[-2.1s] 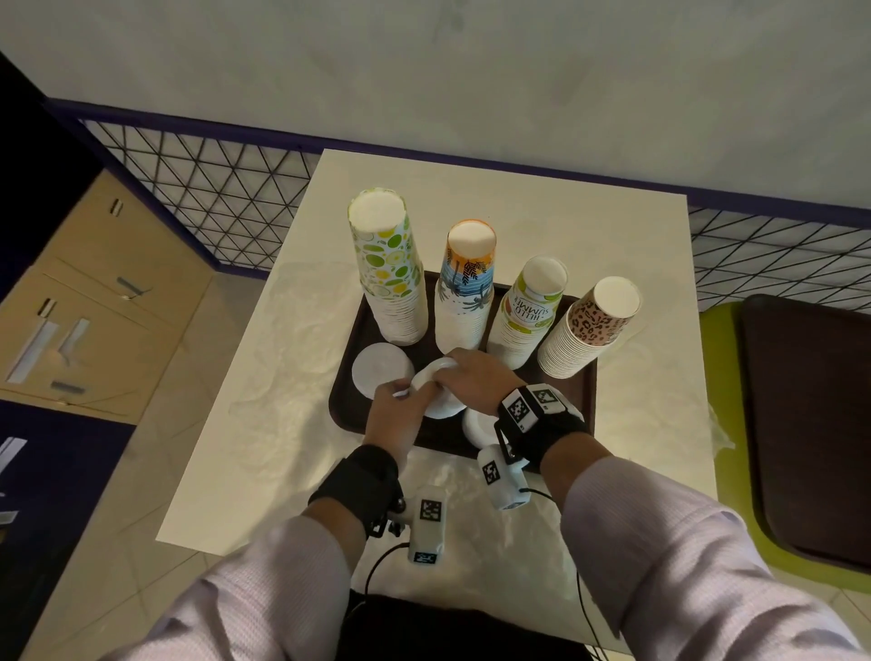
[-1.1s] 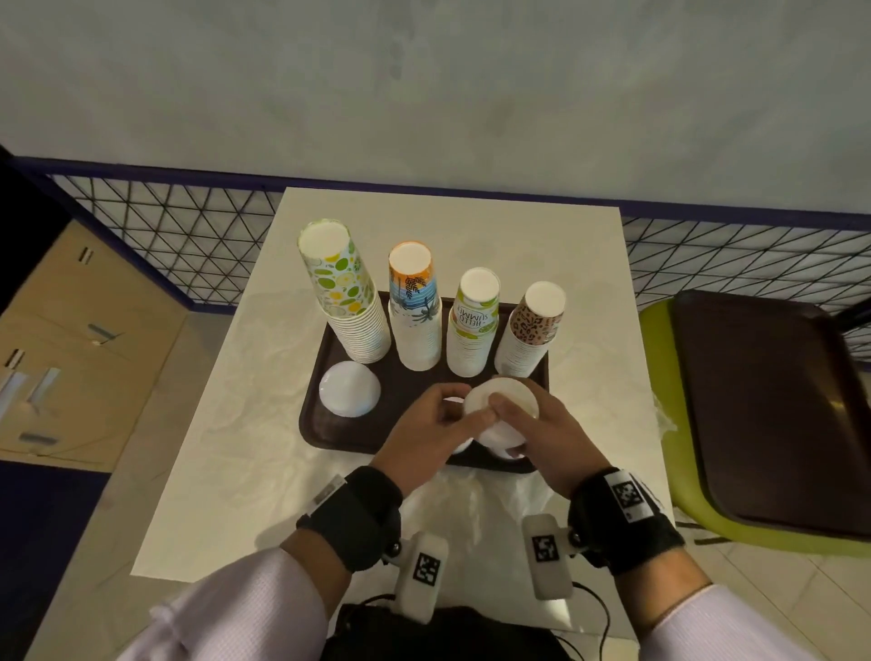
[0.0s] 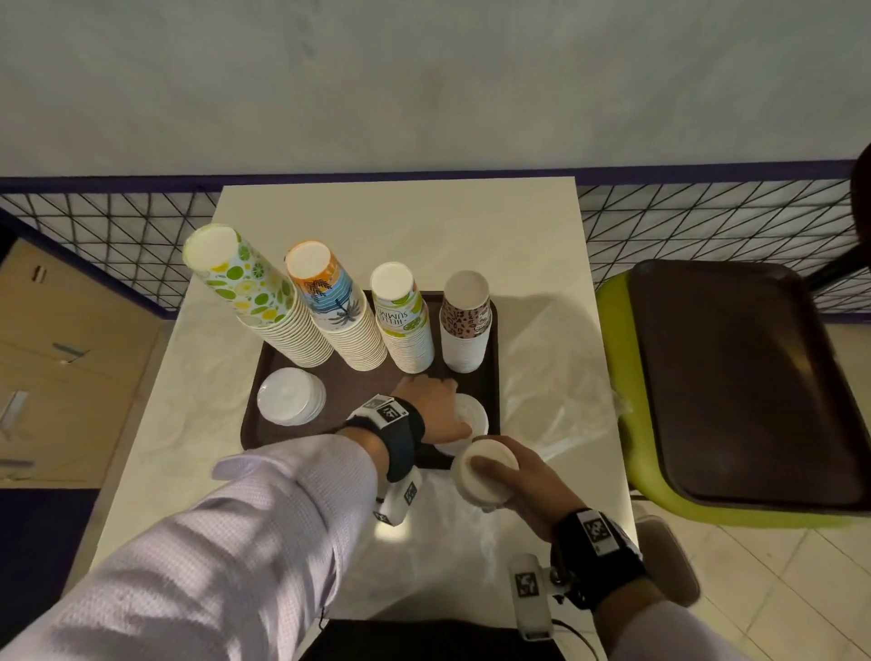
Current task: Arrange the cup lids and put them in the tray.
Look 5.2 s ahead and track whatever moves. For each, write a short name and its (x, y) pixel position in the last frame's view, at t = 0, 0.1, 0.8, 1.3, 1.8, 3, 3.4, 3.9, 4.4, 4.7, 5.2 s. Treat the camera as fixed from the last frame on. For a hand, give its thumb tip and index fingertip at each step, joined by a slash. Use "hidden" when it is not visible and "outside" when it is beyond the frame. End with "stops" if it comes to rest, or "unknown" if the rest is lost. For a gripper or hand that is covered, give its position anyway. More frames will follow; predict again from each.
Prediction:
small white lid stack: (483, 472) (485, 468) (504, 462) (506, 429) (451, 400) (451, 407) (452, 408) (452, 405) stops
large white lid stack: (465, 420) (466, 419) (483, 409) (393, 387) (320, 413) (320, 423) (317, 427) (322, 430) (317, 429) (324, 429) (330, 433)
left hand: (469, 426)/(449, 390) (471, 426)/(447, 389) (498, 428)/(465, 383) (410, 392)/(385, 367) (330, 404)/(313, 387) (324, 418)/(319, 402) (322, 418)/(321, 405) (326, 421)/(325, 407) (321, 424)/(324, 408) (328, 423)/(324, 407) (340, 425)/(325, 419)
right hand: (473, 460)/(471, 444) (475, 457)/(472, 440) (503, 452)/(495, 428) (507, 412)/(509, 390) (442, 380)/(466, 373) (442, 434)/(482, 368) (446, 431)/(478, 379) (439, 431)/(487, 367) (447, 437)/(488, 373) (369, 420)/(375, 384) (380, 442)/(372, 394)

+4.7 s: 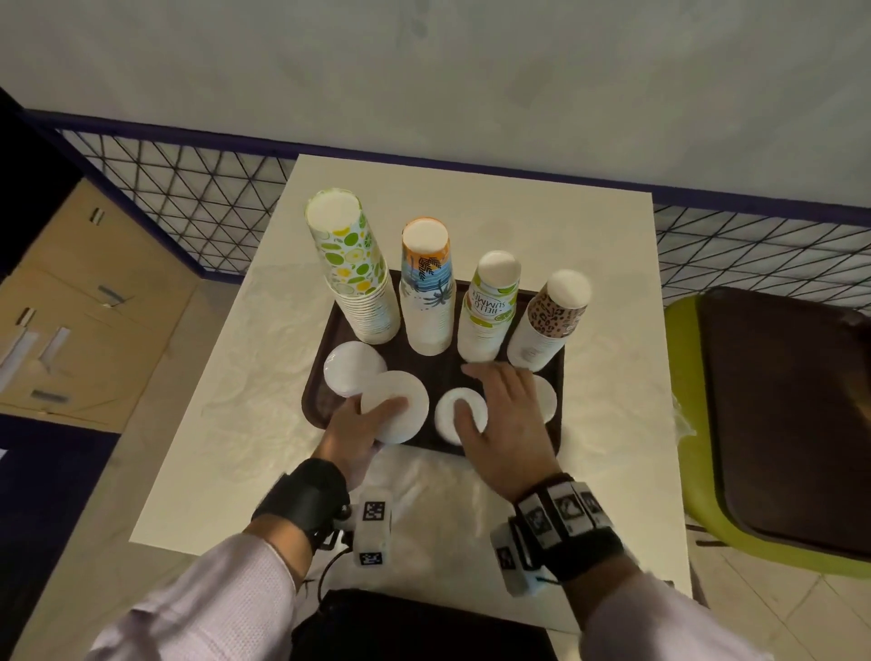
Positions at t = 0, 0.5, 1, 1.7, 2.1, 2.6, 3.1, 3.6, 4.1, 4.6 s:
small white lid stack: (542, 398) (542, 398) (542, 398) (542, 398) (542, 398) (542, 398) (542, 398) (528, 400) (526, 397) (522, 397)
large white lid stack: (395, 406) (397, 411) (409, 406) (413, 400) (417, 385) (418, 383) (416, 378) (403, 377) stops
medium white lid stack: (460, 416) (451, 413) (456, 407) (464, 399) (470, 397) (471, 397) (468, 390) (473, 387) stops
left hand: (404, 401)/(391, 385) (413, 404)/(387, 398) (426, 396)/(392, 392) (407, 395)/(398, 424) (412, 378)/(407, 402) (412, 415)/(389, 405) (426, 418)/(430, 386) (476, 429)/(477, 377) (474, 419)/(478, 393) (480, 421)/(475, 378)
right hand: (461, 403)/(467, 368) (445, 428)/(441, 379) (434, 428)/(421, 389) (462, 426)/(463, 377) (471, 420)/(472, 377) (472, 424)/(477, 376) (463, 416)/(466, 370) (516, 434)/(548, 377) (512, 429)/(518, 390) (498, 422)/(530, 378)

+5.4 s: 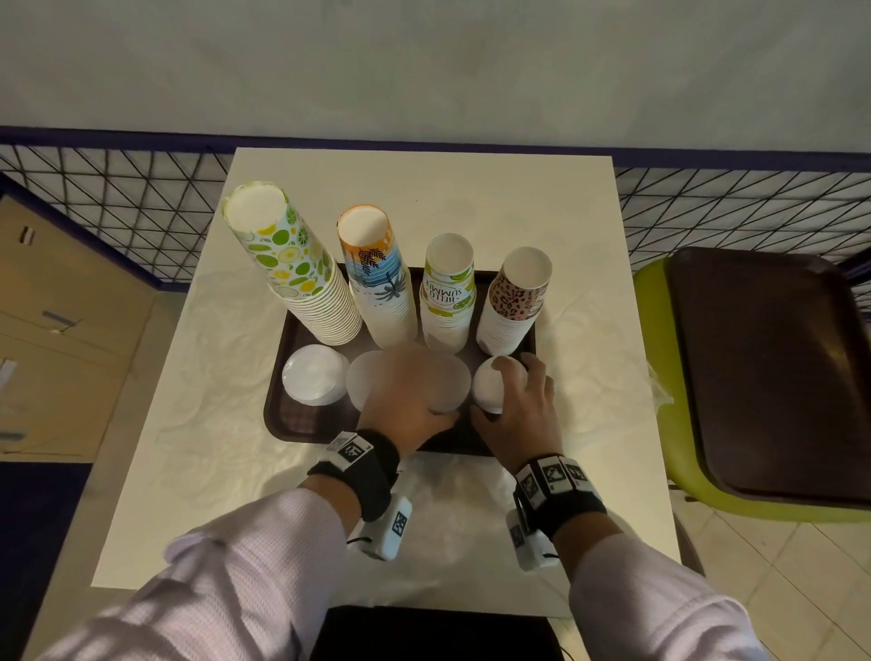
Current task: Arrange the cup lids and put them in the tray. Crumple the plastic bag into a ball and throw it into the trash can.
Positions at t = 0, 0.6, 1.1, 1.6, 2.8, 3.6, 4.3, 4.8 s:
clear plastic bag: (460, 502) (460, 502) (460, 502) (460, 502) (460, 502) (460, 502) (558, 473) (606, 467)
left hand: (458, 415)/(448, 370) (335, 406)/(309, 349) (338, 403)/(318, 345) (303, 341)/(241, 293) (319, 305)/(279, 262) (426, 447)/(429, 409) (508, 453)/(510, 448) (500, 451)/(502, 449)
right hand: (474, 416)/(495, 368) (363, 418)/(364, 375) (379, 419)/(367, 386) (346, 374)/(363, 344) (349, 272)/(333, 203) (599, 424)/(618, 390) (559, 436)/(556, 419) (619, 441)/(618, 446)

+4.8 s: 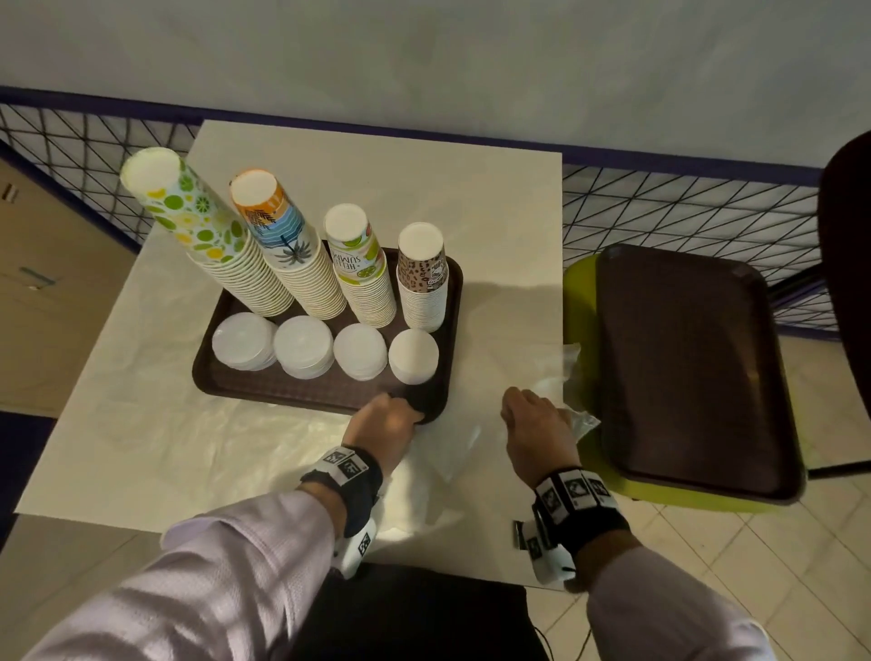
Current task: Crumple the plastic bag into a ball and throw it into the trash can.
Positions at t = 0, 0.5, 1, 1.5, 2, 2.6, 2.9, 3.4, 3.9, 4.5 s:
clear plastic bag: (476, 429) (490, 451) (483, 471) (472, 482) (449, 469) (435, 417) (470, 391) (430, 446) (340, 479) (258, 476)
left hand: (410, 419)/(416, 419) (420, 419)/(419, 422) (421, 419)/(425, 416) (427, 493)/(410, 456) (404, 526)/(404, 525) (330, 348)/(334, 377) (400, 339)/(423, 362) (422, 428)/(429, 361) (259, 455)/(268, 415) (204, 472)/(195, 481)
right hand: (511, 414)/(507, 417) (527, 462)/(529, 444) (520, 489)/(509, 492) (527, 463)/(533, 474) (480, 426)/(484, 426) (533, 361)/(516, 364) (424, 413)/(422, 392) (458, 423)/(421, 406) (426, 427)/(414, 439) (290, 428)/(306, 427)

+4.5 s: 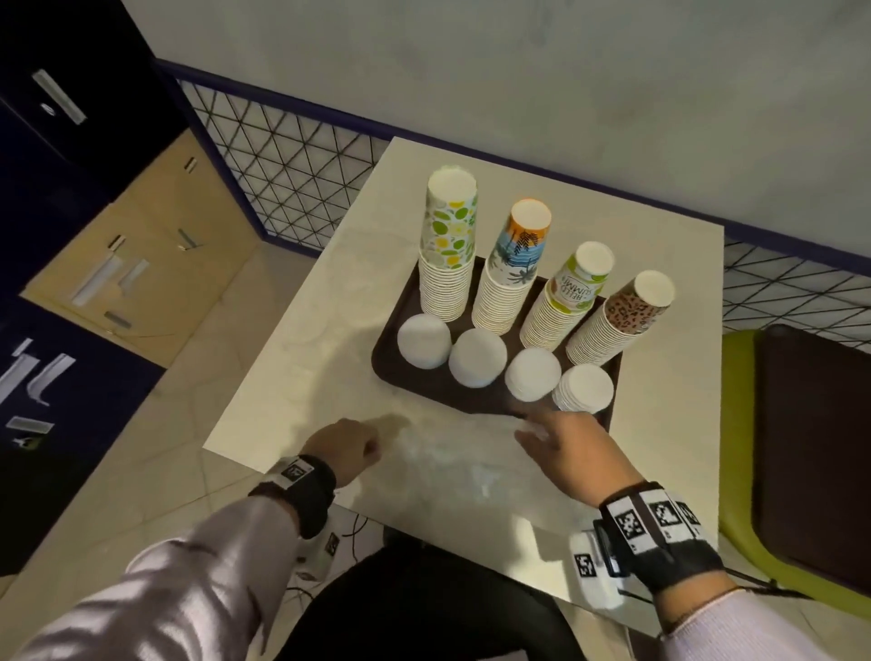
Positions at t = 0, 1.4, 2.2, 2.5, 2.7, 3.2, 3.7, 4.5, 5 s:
clear plastic bag: (463, 470) (435, 373) (446, 371) (437, 354) (437, 372) (438, 378) (438, 380) (438, 418) (436, 400)
clear plastic bag: (340, 303) (340, 303) (340, 303) (340, 303) (340, 303) (340, 303) (340, 303) (345, 298) (351, 270)
left hand: (378, 453)/(370, 460) (394, 317)/(390, 328) (408, 327)/(403, 339) (363, 301)/(381, 319) (387, 336)/(398, 351) (413, 341)/(409, 354) (429, 365)/(423, 348) (322, 352)/(296, 332) (325, 291)/(323, 313)
right hand: (517, 433)/(527, 436) (466, 343)/(458, 348) (487, 344)/(476, 355) (526, 326)/(503, 323) (498, 328)/(476, 320) (480, 337)/(472, 314) (460, 340)/(448, 335) (477, 411)/(472, 414) (474, 375)/(468, 375)

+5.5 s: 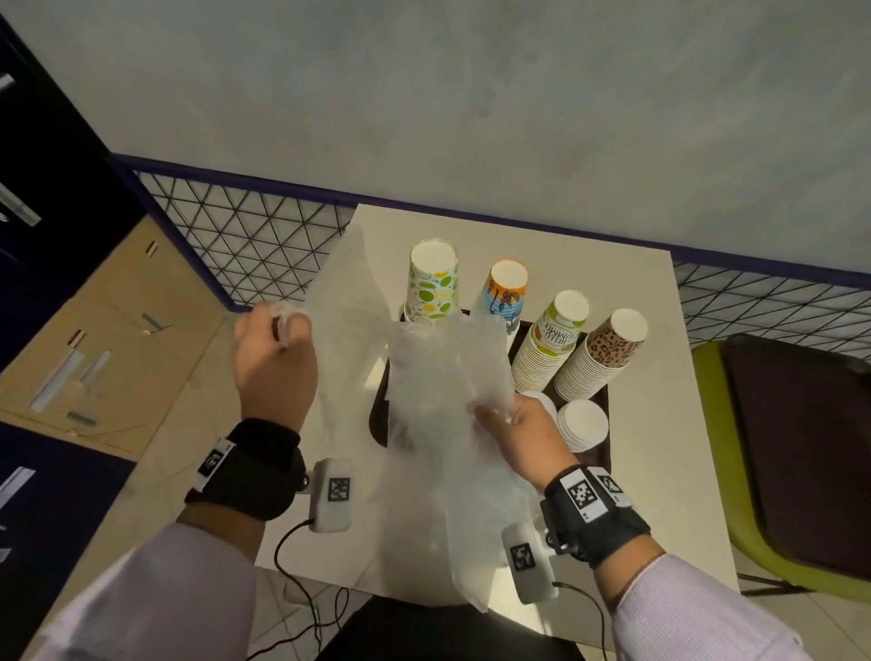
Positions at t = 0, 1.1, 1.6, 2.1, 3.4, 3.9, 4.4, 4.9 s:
clear plastic bag: (446, 436) (518, 407) (632, 431) (786, 550) (803, 448) (811, 485) outside hidden
clear plastic bag: (340, 334) (567, 355) (767, 464) outside outside outside outside hidden
left hand: (297, 322)/(303, 333) (451, 371)/(425, 342) (591, 423)/(600, 420) (724, 449)/(791, 492) (825, 470)/(786, 435) (793, 480)/(795, 441) outside/(862, 551) unknown
right hand: (479, 406)/(475, 421) (541, 380)/(535, 371) (681, 396)/(652, 391) (812, 496)/(823, 479) unknown

